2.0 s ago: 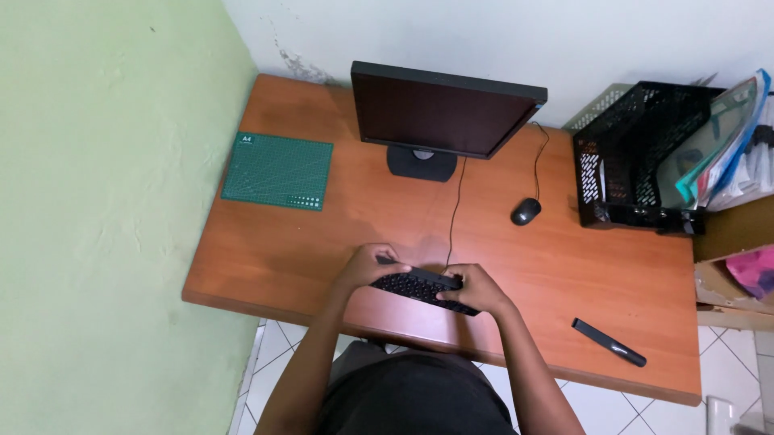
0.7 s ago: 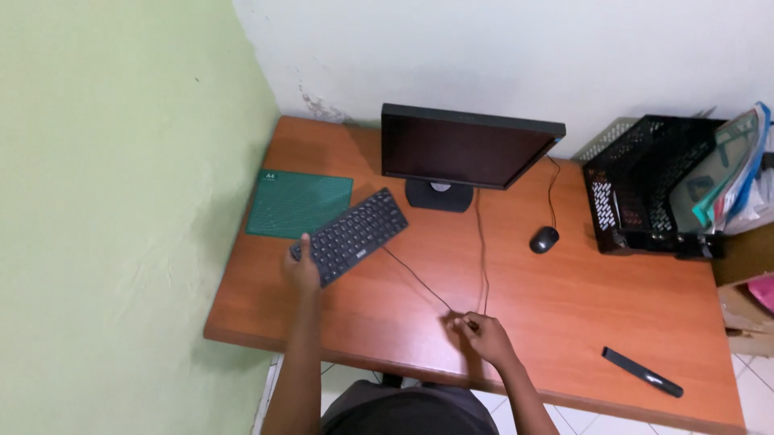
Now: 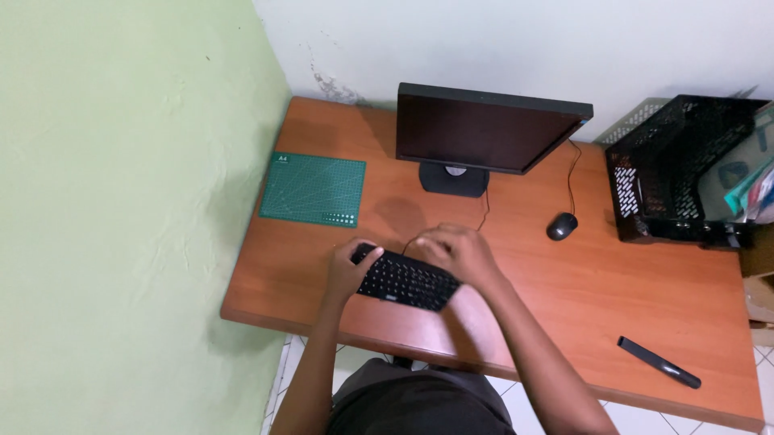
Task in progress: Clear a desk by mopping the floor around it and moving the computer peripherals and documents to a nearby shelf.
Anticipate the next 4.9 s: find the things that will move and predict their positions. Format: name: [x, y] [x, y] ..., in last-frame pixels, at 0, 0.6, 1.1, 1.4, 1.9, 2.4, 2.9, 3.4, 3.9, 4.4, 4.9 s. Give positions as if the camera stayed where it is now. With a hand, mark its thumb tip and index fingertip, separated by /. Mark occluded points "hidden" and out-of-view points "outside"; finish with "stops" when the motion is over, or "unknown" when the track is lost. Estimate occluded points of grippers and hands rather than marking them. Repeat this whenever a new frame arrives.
small black wired keyboard: [405, 279] [374, 230] [400, 242] [414, 270] [422, 259] [429, 257] [417, 251] [417, 251] [428, 250] [433, 265] [441, 266]
left hand: [378, 249]/[373, 247] [314, 210]/[318, 213] [352, 216]/[355, 224] [385, 236]/[377, 247] [403, 220]/[383, 220] [463, 224]/[444, 206] [500, 227]/[493, 213] [506, 254]/[506, 247] [411, 243]/[395, 224] [418, 275]/[397, 261] [410, 273]/[409, 275]
right hand: [420, 242]/[419, 241] [455, 271]/[459, 266] [494, 267]/[498, 274] [504, 284]/[504, 280] [523, 223]/[521, 218] [522, 189]/[525, 190] [601, 182]/[589, 186] [597, 259]/[589, 255] [550, 302]/[575, 288] [508, 303]/[513, 287] [479, 319]/[480, 309]

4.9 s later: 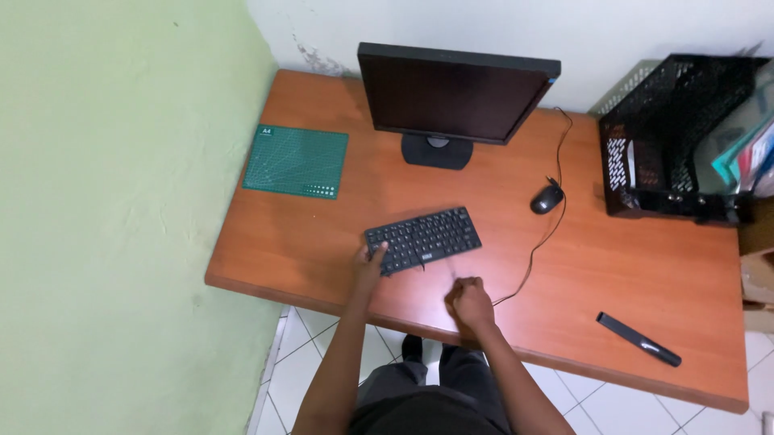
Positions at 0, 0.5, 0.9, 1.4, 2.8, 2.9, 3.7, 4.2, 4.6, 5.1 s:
small black wired keyboard: [423, 239] [417, 240] [423, 270] [334, 219] [362, 309] [356, 321] outside outside outside outside
left hand: [386, 244]/[387, 246] [376, 240]/[378, 234] [350, 253]/[358, 245] [300, 233]/[297, 229] [300, 311]/[301, 306] [289, 330]/[289, 323] outside outside outside outside
right hand: [457, 293]/[460, 283] [450, 266]/[451, 262] [441, 221]/[450, 229] [415, 282]/[415, 277] [368, 301]/[361, 291] [357, 311]/[351, 300] outside outside outside outside

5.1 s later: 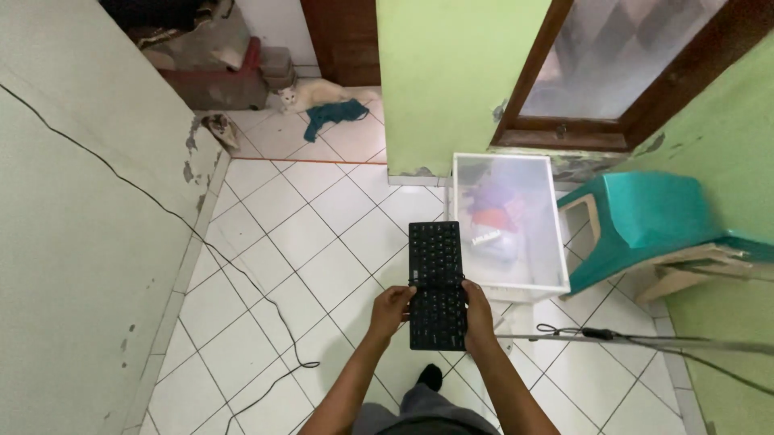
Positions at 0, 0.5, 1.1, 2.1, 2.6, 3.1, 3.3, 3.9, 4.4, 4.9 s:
small black wired keyboard: [437, 285] [482, 224] [467, 176] [515, 208] [518, 228] [506, 235] [496, 233] stops
left hand: [414, 286]/[415, 291] [440, 233]/[440, 226] [419, 160]/[423, 159] [457, 158]/[459, 160] [460, 163]/[460, 164] [472, 170]/[469, 174] [470, 169]/[468, 173] [477, 150]/[477, 155] [452, 181]/[458, 188] [390, 248]/[396, 260]
right hand: [469, 282]/[457, 280] [504, 220]/[491, 218] [468, 170]/[469, 174] [511, 198]/[510, 199] [514, 214]/[514, 217] [506, 225]/[502, 231] [498, 229]/[496, 237] [457, 230]/[464, 245] [364, 258]/[361, 274] [255, 298]/[246, 318]

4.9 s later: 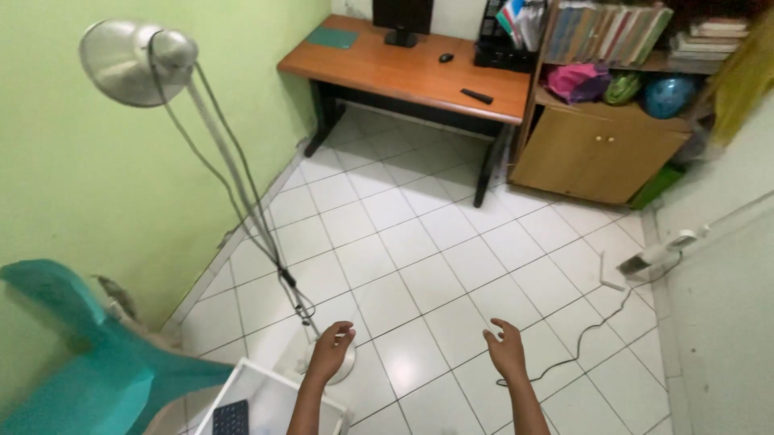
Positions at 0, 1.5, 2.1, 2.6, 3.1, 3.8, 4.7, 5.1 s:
black wired mouse: [446, 57] [446, 57] [446, 57] [446, 57] [447, 57] [429, 62] [375, 57] [401, 48]
left hand: [352, 330]/[352, 324] [405, 115]/[401, 115] [409, 74]/[404, 75] [413, 52]/[410, 53] [410, 50]/[406, 54] [421, 49]/[418, 53] [378, 37]/[381, 46] [405, 26]/[406, 33]
right hand: [486, 330]/[493, 318] [507, 134]/[514, 132] [479, 92]/[485, 93] [456, 65]/[457, 67] [442, 47]/[458, 53] [428, 50]/[433, 52] [447, 32]/[444, 35] [425, 41]/[421, 44]

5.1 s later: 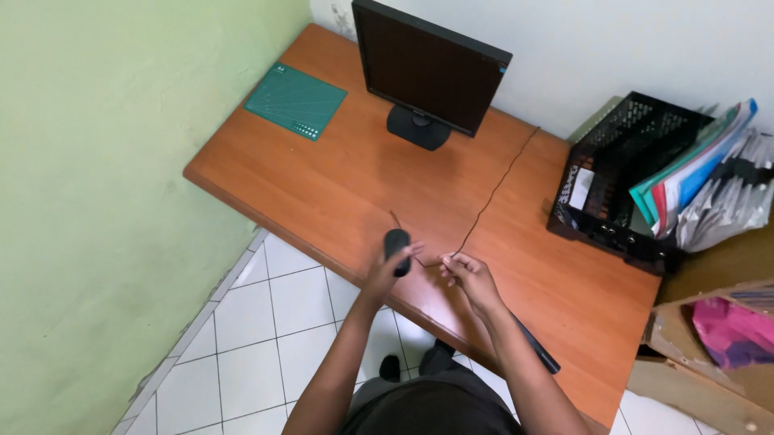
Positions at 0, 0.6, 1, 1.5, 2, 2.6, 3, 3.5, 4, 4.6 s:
black wired mouse: [397, 251] [426, 269] [438, 265] [401, 250] [408, 255] stops
left hand: [406, 247]/[409, 239] [435, 267]/[430, 273] [448, 265]/[445, 270] [412, 256]/[400, 247] [412, 259]/[400, 244] [344, 253]/[344, 258] [346, 252]/[345, 258] [348, 259]/[349, 263] [347, 260]/[334, 267] [386, 234]/[383, 228]
right hand: [449, 261]/[441, 260] [517, 192]/[509, 198] [538, 197]/[531, 203] [492, 244]/[481, 244] [504, 297]/[493, 295] [503, 341]/[488, 346] [497, 338]/[480, 337] [500, 340]/[482, 340] [497, 322]/[488, 331] [507, 230]/[507, 234]

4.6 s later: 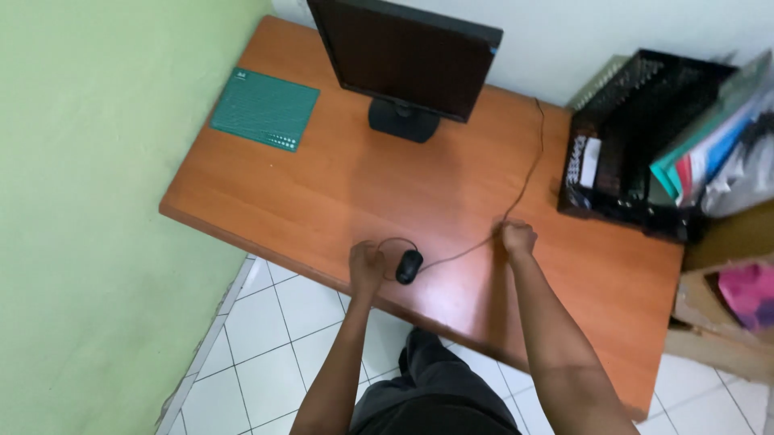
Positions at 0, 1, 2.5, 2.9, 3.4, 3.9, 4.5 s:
black wired mouse: [409, 266] [409, 266] [362, 252] [350, 263] stops
left hand: [379, 251]/[374, 244] [409, 234]/[409, 231] [370, 260]/[367, 230] [438, 254]/[432, 263] [352, 211]/[359, 226] [380, 237]/[397, 252] [316, 184]/[319, 210]
right hand: [507, 221]/[508, 224] [446, 229]/[440, 229] [499, 270]/[496, 266] [508, 233]/[502, 230] [509, 213]/[501, 206] [394, 252]/[390, 249] [410, 243]/[403, 243]

